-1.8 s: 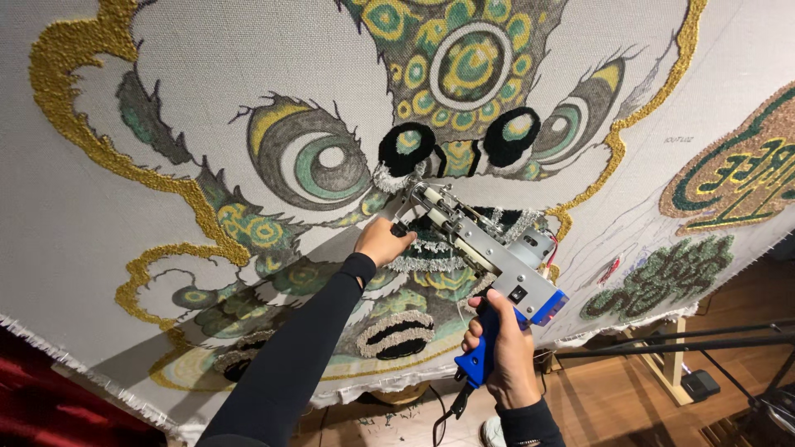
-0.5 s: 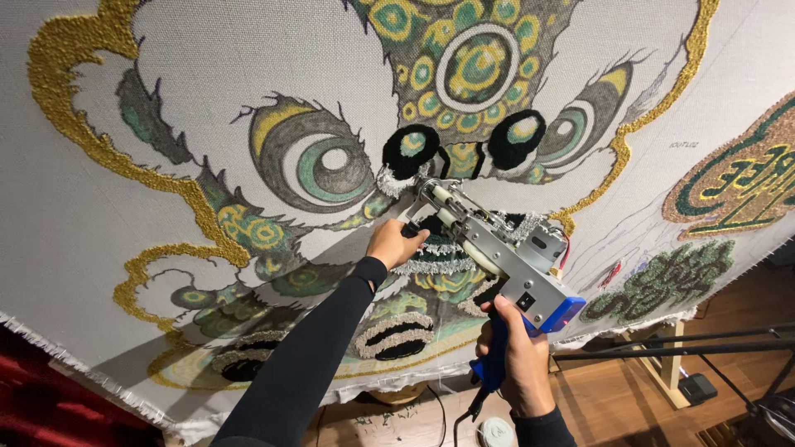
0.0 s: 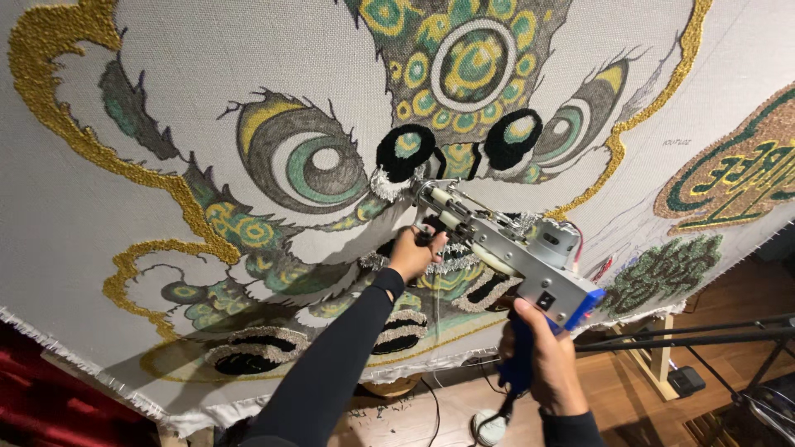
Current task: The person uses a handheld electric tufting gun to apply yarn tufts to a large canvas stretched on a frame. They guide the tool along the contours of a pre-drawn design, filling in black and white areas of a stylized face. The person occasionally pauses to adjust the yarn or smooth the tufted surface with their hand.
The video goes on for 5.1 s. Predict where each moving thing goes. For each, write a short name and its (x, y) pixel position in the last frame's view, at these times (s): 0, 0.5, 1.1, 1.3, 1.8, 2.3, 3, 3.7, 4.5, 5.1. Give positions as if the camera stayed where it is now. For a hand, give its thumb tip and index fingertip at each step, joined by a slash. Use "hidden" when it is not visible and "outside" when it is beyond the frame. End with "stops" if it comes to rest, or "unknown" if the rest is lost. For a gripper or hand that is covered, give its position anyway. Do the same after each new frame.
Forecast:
silver and blue tufting gun: (522, 261) (566, 264) (569, 269) (558, 274) (532, 273) (540, 288) (569, 299) (587, 299) (532, 281) (527, 279)
white yarn strand: (437, 310) (454, 326) (452, 330) (447, 335) (425, 336) (426, 344) (437, 348) (460, 348) (413, 337) (418, 334)
left hand: (447, 234)/(439, 235) (474, 250)/(478, 249) (474, 258)/(477, 253) (454, 266)/(466, 251) (426, 269)/(434, 254) (448, 269)/(447, 276) (453, 291)/(451, 272) (388, 182)/(411, 113) (377, 185)/(406, 114) (371, 171)/(417, 87)
right hand: (520, 304)/(517, 320) (593, 315)/(556, 312) (596, 323)/(558, 316) (585, 327)/(549, 320) (557, 327)/(525, 321) (567, 342)/(530, 337) (576, 360)/(567, 351) (592, 362)/(583, 360) (545, 340)/(531, 333) (540, 339)/(524, 328)

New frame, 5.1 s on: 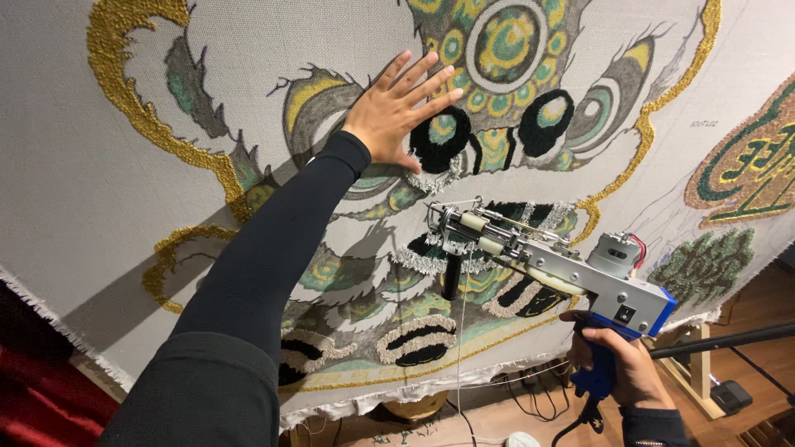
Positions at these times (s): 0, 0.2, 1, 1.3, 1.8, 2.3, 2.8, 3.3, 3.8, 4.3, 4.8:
silver and blue tufting gun: (571, 273) (575, 274) (618, 290) (634, 312) (707, 331) (722, 332) (695, 258) (512, 200) (513, 289) (545, 258) (665, 258)
white yarn strand: (462, 333) (458, 332) (490, 349) (498, 357) (550, 384) (584, 406) (591, 345) (727, 357) outside (545, 379) (590, 374)
left hand: (413, 173)/(461, 90) (421, 171)/(459, 89) (489, 264)/(478, 235) (530, 283)/(523, 277) (589, 302)/(583, 309) (593, 318)/(592, 320) (580, 286)/(588, 284) (462, 273)/(457, 259) (465, 333)/(467, 330) (487, 308)/(483, 291) (564, 289)/(560, 280)
right hand: (590, 331)/(571, 323) (591, 330)/(585, 337) (635, 359)/(604, 344) (653, 380)/(639, 382) (727, 405)/(696, 388) outside/(731, 376) (586, 410)/(578, 408) outside outside (742, 230)/(702, 219) (736, 301)/(683, 302)

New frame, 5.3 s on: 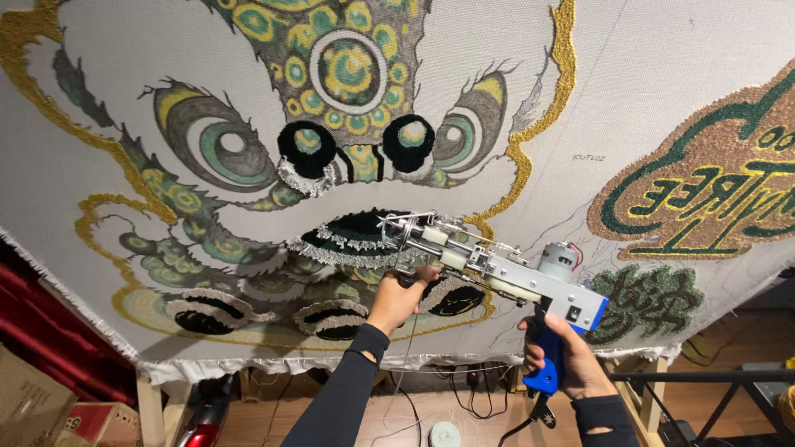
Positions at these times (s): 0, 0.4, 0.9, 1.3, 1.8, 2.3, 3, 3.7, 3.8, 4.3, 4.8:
silver and blue tufting gun: (522, 279) (525, 279) (497, 274) (489, 277) (487, 281) (484, 281) (485, 284) (481, 277) (480, 277) (477, 272) (483, 281)
white yarn strand: (407, 348) (404, 331) (393, 317) (383, 312) (390, 311) (382, 309) (384, 310) (382, 307) stops
left hand: (430, 270)/(437, 273) (434, 264)/(439, 261) (427, 248)/(428, 243) (427, 246)/(427, 246) (429, 248)/(425, 245) (426, 248)/(421, 246) stops
right hand: (551, 317)/(523, 327) (546, 318)/(520, 326) (498, 310)/(490, 318) (489, 312)/(486, 322) (482, 312)/(483, 322) (478, 314)/(478, 323) (478, 317)/(477, 327) (474, 313)/(471, 323) (473, 311)/(471, 322) (468, 305)/(468, 315) (478, 317)/(477, 327)

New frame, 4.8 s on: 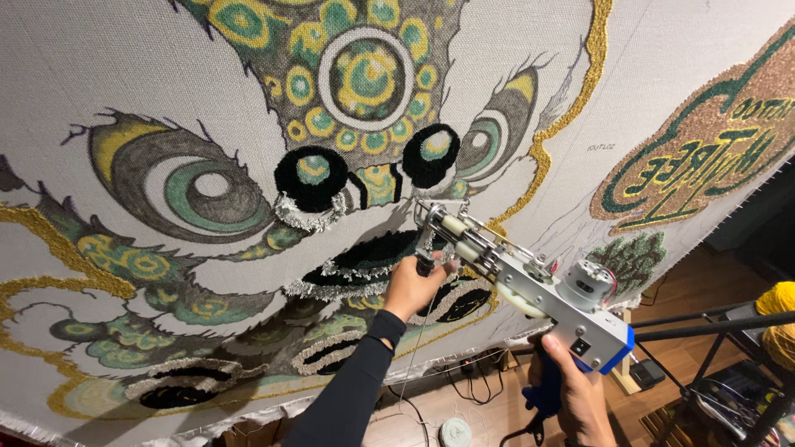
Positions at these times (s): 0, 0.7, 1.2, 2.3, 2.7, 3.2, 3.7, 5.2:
silver and blue tufting gun: (537, 294) (544, 299) (544, 297) (538, 292) (531, 282) (502, 254) (477, 252) (469, 247)
white yarn strand: (415, 348) (426, 349) (422, 350) (419, 347) (418, 341) (412, 327) (396, 323) hidden
left hand: (451, 265)/(441, 257) (458, 269)/(443, 262) (456, 267)/(443, 261) (455, 262)/(444, 260) (451, 256)/(440, 255) (437, 239)/(425, 246) (404, 229)/(392, 234) (386, 221)/(373, 225)
right hand: (548, 339)/(541, 346) (555, 345)/(547, 352) (553, 342)/(543, 349) (549, 335)/(540, 341) (542, 327)/(532, 334) (513, 310)/(523, 305) (513, 314)/(516, 290) (475, 305)/(481, 294)

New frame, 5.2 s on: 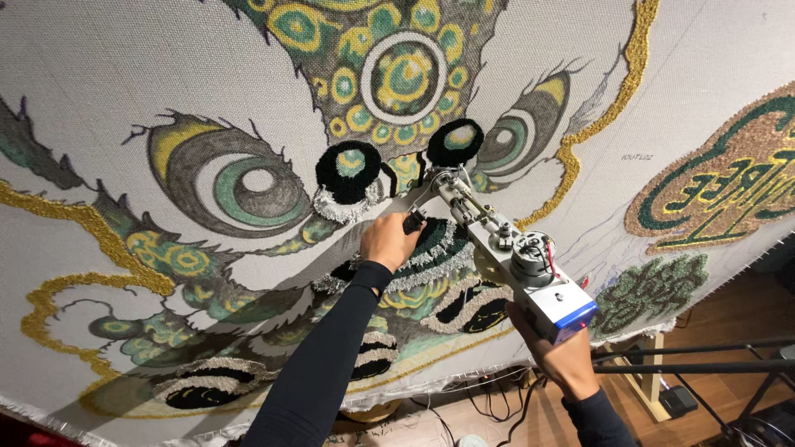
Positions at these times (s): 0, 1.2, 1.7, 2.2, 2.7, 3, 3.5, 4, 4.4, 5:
silver and blue tufting gun: (507, 255) (518, 261) (583, 282) (607, 288) (597, 289) (591, 286) (584, 277) (540, 260) (518, 255) (520, 256)
white yarn strand: hidden hidden (469, 338) (472, 350) (465, 357) (460, 356) (454, 352) (435, 340) hidden hidden
left hand: (423, 225)/(409, 229) (430, 224)/(414, 225) (487, 259)/(492, 248) (508, 260)/(507, 251) (497, 271)/(500, 272) (491, 272)/(490, 275) (489, 266)/(485, 270) (457, 244)/(442, 247) (443, 228)/(422, 244) (441, 228)/(422, 245)
right hand: (512, 312)/(519, 302) (512, 311)/(514, 324) (605, 338)/(571, 333) (632, 347)/(590, 337) (618, 342)/(591, 341) (612, 337)/(604, 355) (603, 326)/(583, 335) (553, 314)/(554, 299) (532, 314)/(537, 296) (529, 313)/(536, 306)

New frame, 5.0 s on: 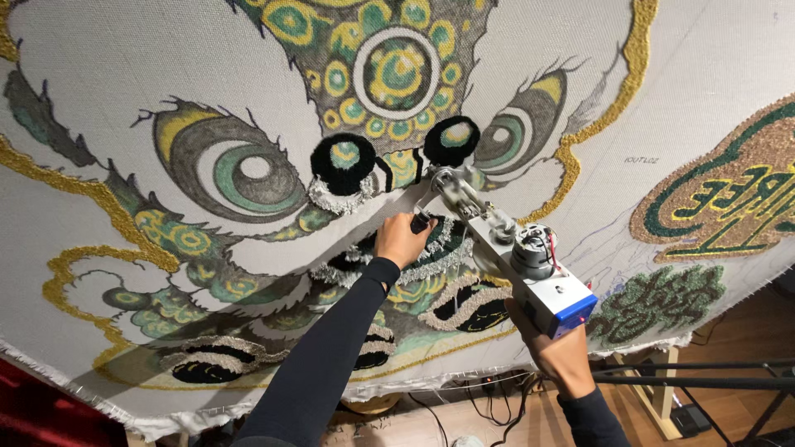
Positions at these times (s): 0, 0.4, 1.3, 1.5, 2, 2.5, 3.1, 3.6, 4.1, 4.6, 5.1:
silver and blue tufting gun: (509, 252) (518, 255) (585, 285) (576, 284) (572, 279) (544, 261) (516, 245) (518, 246) (527, 252) (569, 264) (601, 287)
white yarn strand: hidden hidden (456, 345) (454, 349) (443, 347) (449, 335) (431, 326) (429, 319) (448, 321) (444, 344) (489, 347)
left hand: (436, 222)/(418, 238) (445, 224)/(425, 236) (490, 261)/(491, 259) (482, 264)/(479, 266) (477, 261)/(475, 265) (475, 245)/(471, 243) (460, 228)/(459, 225) (461, 224)/(458, 219) (468, 229)/(465, 223) (480, 245)/(481, 244) (497, 272)/(505, 270)
right hand: (511, 308)/(519, 301) (522, 313)/(522, 302) (605, 337)/(574, 333) (592, 335)/(564, 333) (587, 328)/(561, 329) (553, 310)/(556, 318) (518, 303)/(522, 294) (519, 303)/(519, 297) (529, 307)/(531, 304) (585, 314)/(576, 324) (628, 343)/(593, 336)

